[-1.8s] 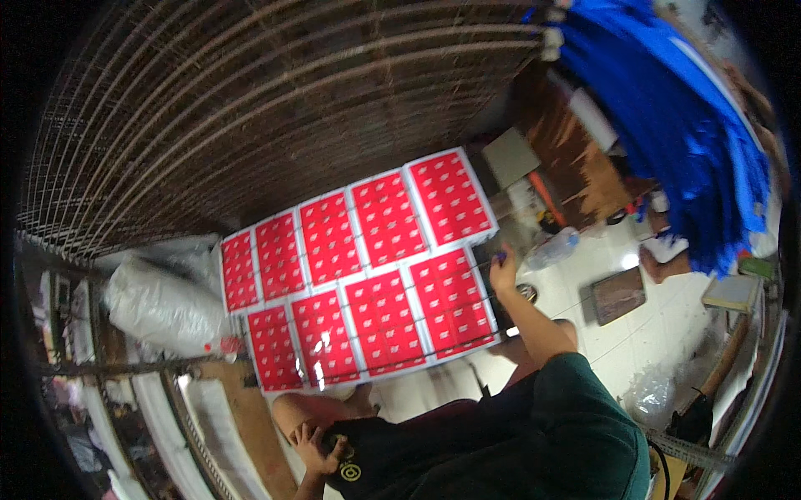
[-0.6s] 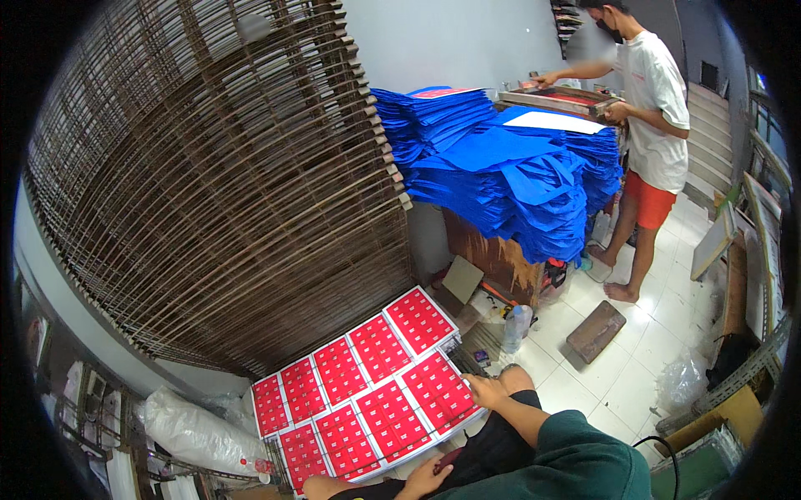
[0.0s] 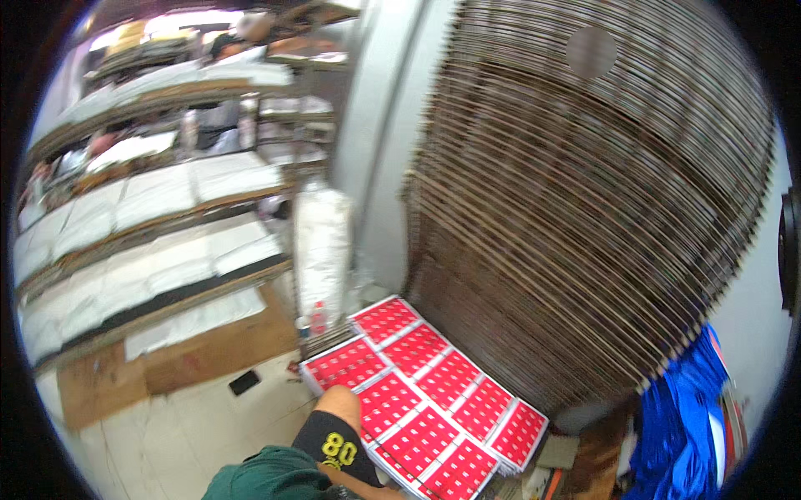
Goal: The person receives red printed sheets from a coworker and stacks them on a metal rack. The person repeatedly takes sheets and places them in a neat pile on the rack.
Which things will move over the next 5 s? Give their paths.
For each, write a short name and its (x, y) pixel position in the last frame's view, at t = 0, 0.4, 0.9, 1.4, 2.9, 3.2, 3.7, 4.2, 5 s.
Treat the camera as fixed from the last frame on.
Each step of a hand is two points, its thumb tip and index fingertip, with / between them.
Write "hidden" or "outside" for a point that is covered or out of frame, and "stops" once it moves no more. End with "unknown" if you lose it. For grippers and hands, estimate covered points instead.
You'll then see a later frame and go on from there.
left hand: outside outside (398, 497)/(397, 491) (394, 499)/(394, 491) outside/(388, 491) outside/(387, 491) outside/(391, 491) outside/(395, 492) outside/(406, 499)
right hand: outside/(496, 499) outside outside/(636, 499) unknown

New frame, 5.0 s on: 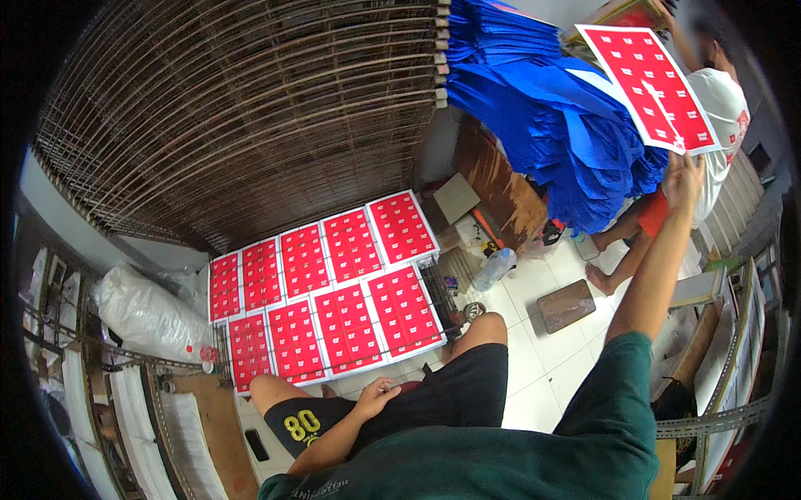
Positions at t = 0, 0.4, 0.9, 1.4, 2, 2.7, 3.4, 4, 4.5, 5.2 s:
red printed sheet with white border: (651, 85) (579, 86) (439, 153) (355, 179) (322, 281) (347, 245) stops
left hand: (398, 390)/(393, 382) (442, 337)/(436, 305) (427, 310)/(419, 276) (342, 318)/(335, 299) (327, 335)/(314, 329) (348, 281)/(339, 279) (352, 289)/(340, 292) (354, 287)/(341, 289) (353, 289)/(341, 293) (368, 299)/(356, 291)
right hand: (683, 147)/(693, 139) (605, 203)/(633, 187) (462, 288)/(513, 270) (375, 322)/(414, 297) (479, 319)/(484, 310) (481, 312)/(484, 309) (482, 310)/(485, 310) stops

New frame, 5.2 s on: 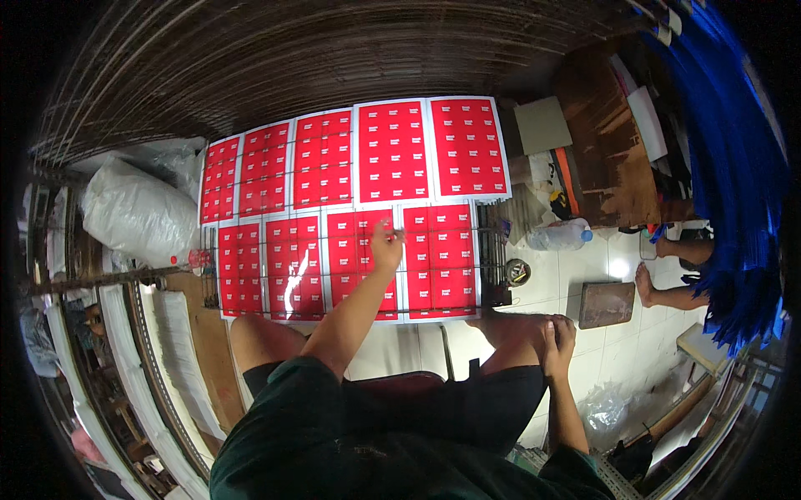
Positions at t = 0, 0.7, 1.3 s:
left hand: (402, 233)/(389, 217) (393, 376)/(390, 349) (400, 365)/(395, 336)
right hand: (551, 325)/(551, 320) (537, 318)/(542, 312) (536, 314)/(541, 308)

